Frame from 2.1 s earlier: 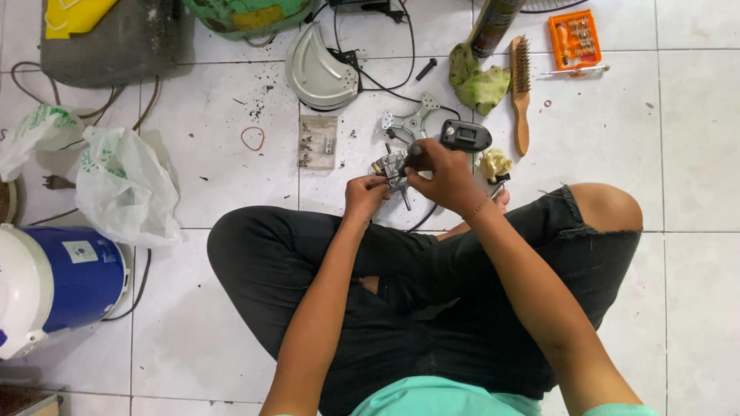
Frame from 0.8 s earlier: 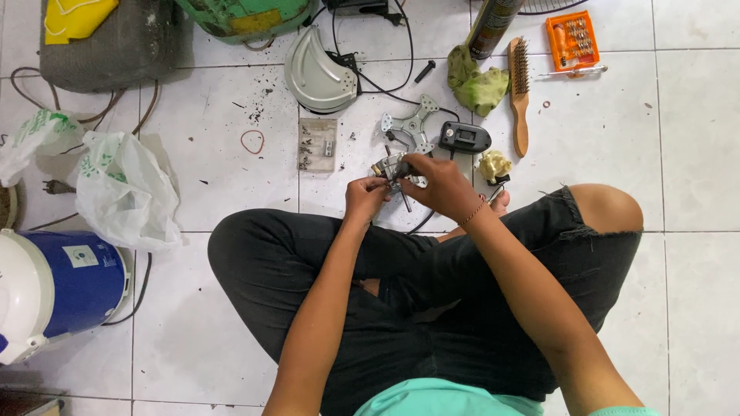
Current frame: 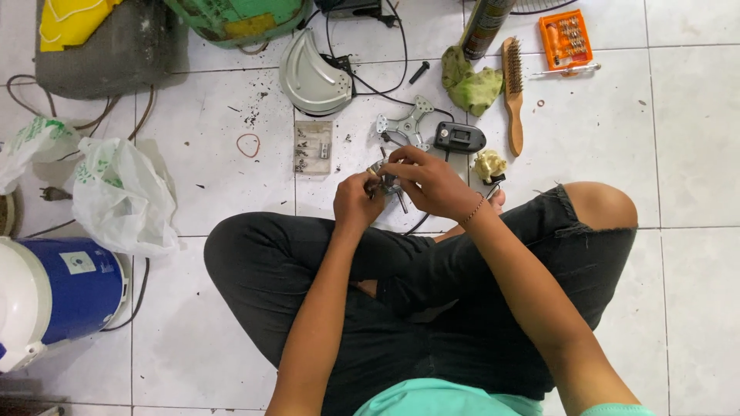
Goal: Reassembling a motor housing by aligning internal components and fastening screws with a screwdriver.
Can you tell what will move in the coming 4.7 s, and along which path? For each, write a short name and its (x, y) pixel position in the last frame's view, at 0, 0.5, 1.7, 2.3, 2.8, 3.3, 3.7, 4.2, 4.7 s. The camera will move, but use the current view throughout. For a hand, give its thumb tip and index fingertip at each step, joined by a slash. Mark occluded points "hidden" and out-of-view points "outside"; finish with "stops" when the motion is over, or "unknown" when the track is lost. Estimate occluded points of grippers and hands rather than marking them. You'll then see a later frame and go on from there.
black-handled screwdriver: (375, 184) (382, 182) hidden (394, 176) (394, 177) (392, 179) (396, 172) (416, 158) (420, 157)
right hand: (399, 178)/(382, 167) (395, 176)/(383, 158) (393, 180)/(384, 171) (397, 177)/(389, 164) (397, 178)/(388, 161) (396, 177)/(385, 165) (401, 172)/(389, 159) (424, 148)/(421, 129) (430, 144)/(428, 122)

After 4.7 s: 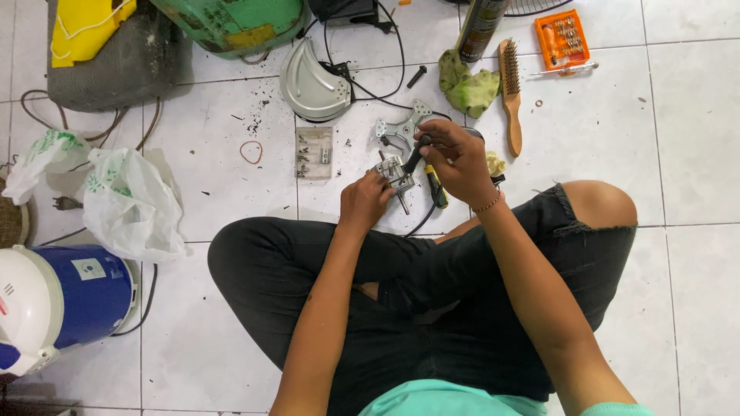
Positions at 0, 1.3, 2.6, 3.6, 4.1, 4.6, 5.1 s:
black-handled screwdriver: (413, 159) hidden (400, 180) stops
left hand: (391, 190)/(385, 188) (389, 183)/(380, 146) (390, 197)/(380, 165) stops
right hand: (422, 146)/(420, 125) (402, 177)/(390, 171) (412, 183)/(407, 184) stops

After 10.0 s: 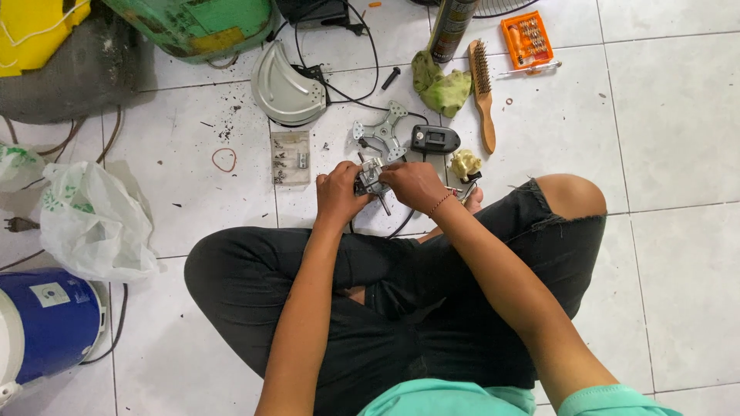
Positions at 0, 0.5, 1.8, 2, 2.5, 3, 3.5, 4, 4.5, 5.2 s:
black-handled screwdriver: (377, 180) (378, 180) (380, 179) (380, 179) (423, 159) (378, 145) (376, 144) (379, 167) (374, 172) (368, 180)
right hand: (393, 180)/(383, 180) (392, 180)/(385, 180) (390, 183)/(388, 177) (389, 180)/(387, 178) (427, 160)/(420, 134) (389, 151)/(383, 142) (387, 153)/(380, 144) (384, 167)/(375, 161) (383, 176)/(367, 164) (382, 178)/(366, 172)

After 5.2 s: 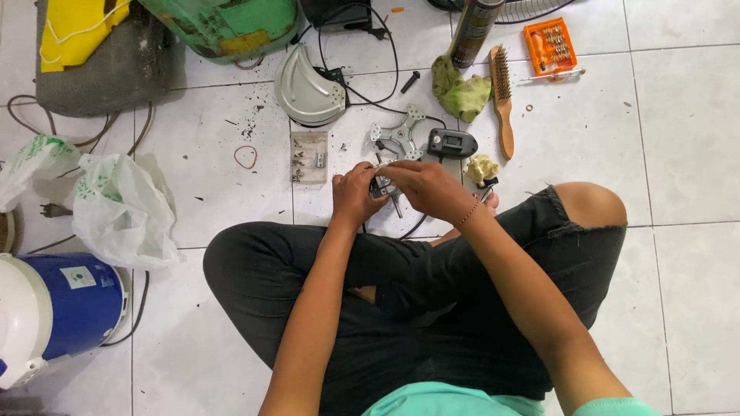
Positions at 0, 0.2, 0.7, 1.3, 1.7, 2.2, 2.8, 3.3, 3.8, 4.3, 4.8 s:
black-handled screwdriver: (380, 181) (389, 175) (400, 172) (394, 176) (396, 173) (396, 179) (393, 185) (406, 169) (405, 173) (405, 177) (405, 180)
left hand: (387, 198)/(378, 171) (390, 200)/(378, 171) (390, 197)/(379, 171) (393, 189)/(393, 188) (395, 187)/(394, 185) (396, 189)/(395, 187) (396, 189)/(393, 194) (396, 190)/(395, 188) (394, 189)/(391, 191) (393, 189)/(391, 188) (385, 189)/(394, 182)
right hand: (394, 180)/(379, 173) (397, 177)/(385, 162) (401, 179)/(389, 162) (399, 181)/(385, 165) (400, 178)/(391, 163) (400, 177)/(392, 164) (398, 185)/(384, 172) (409, 173)/(404, 155) (413, 172)/(402, 168) (401, 185)/(391, 179) (404, 183)/(397, 178)

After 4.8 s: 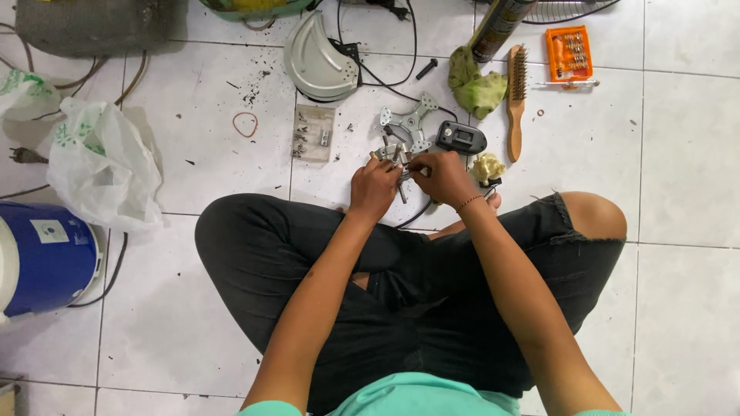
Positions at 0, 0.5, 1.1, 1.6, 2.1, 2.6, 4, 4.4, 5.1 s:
black-handled screwdriver: (416, 170) (415, 168) (407, 168) (407, 167) (406, 168) (405, 168) (423, 153) (422, 154) (402, 140)
right hand: (415, 173)/(409, 167) (409, 172)/(406, 165) (410, 170)/(406, 167) (409, 172)/(407, 167) (408, 170)/(407, 165) (405, 168)/(405, 164) (420, 142)/(417, 135) (419, 141)/(416, 136) (407, 157)/(399, 141)

